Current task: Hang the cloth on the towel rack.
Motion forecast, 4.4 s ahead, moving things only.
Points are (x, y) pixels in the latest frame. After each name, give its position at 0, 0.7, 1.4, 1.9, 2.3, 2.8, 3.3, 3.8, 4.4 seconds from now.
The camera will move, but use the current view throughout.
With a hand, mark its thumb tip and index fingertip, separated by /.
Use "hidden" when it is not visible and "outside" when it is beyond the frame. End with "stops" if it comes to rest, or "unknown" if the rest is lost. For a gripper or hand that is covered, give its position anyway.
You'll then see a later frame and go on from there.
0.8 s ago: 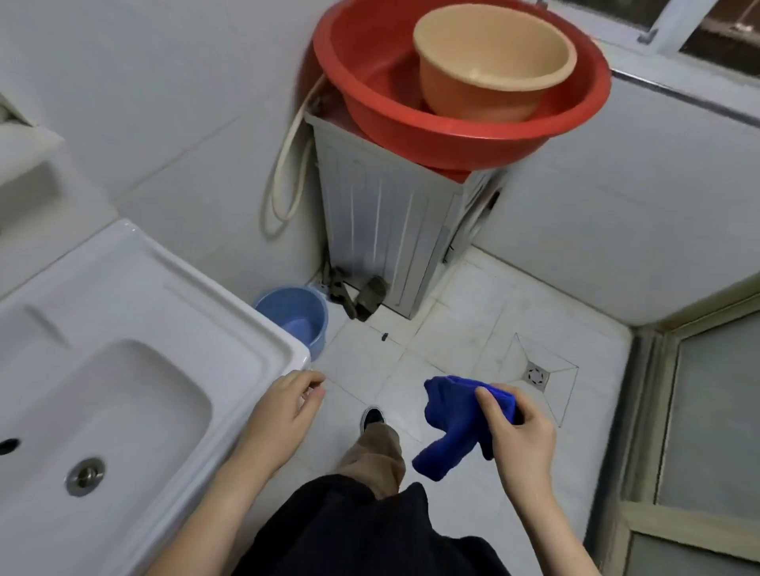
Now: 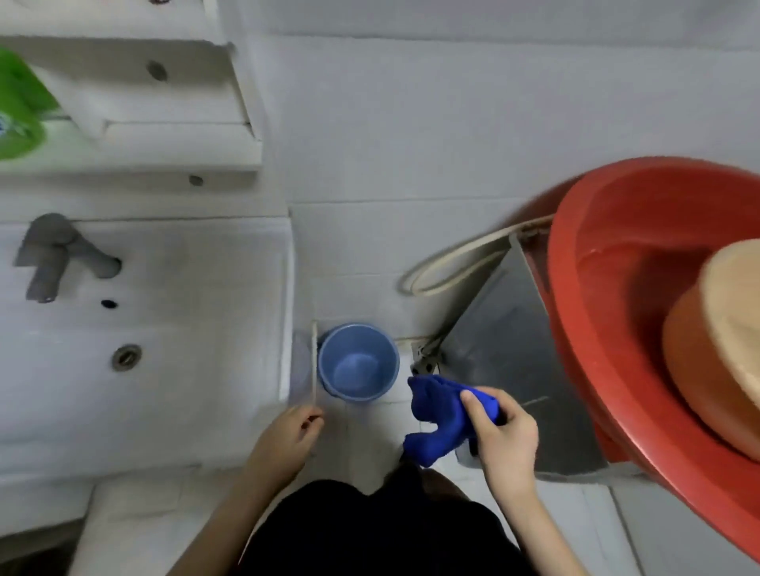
blue cloth: (444, 413) (442, 245) outside outside outside outside outside outside outside
left hand: (319, 421)/(324, 421) (427, 179)/(421, 159) outside unknown
right hand: (465, 397)/(464, 399) (453, 179)/(437, 181) outside outside outside outside outside outside outside

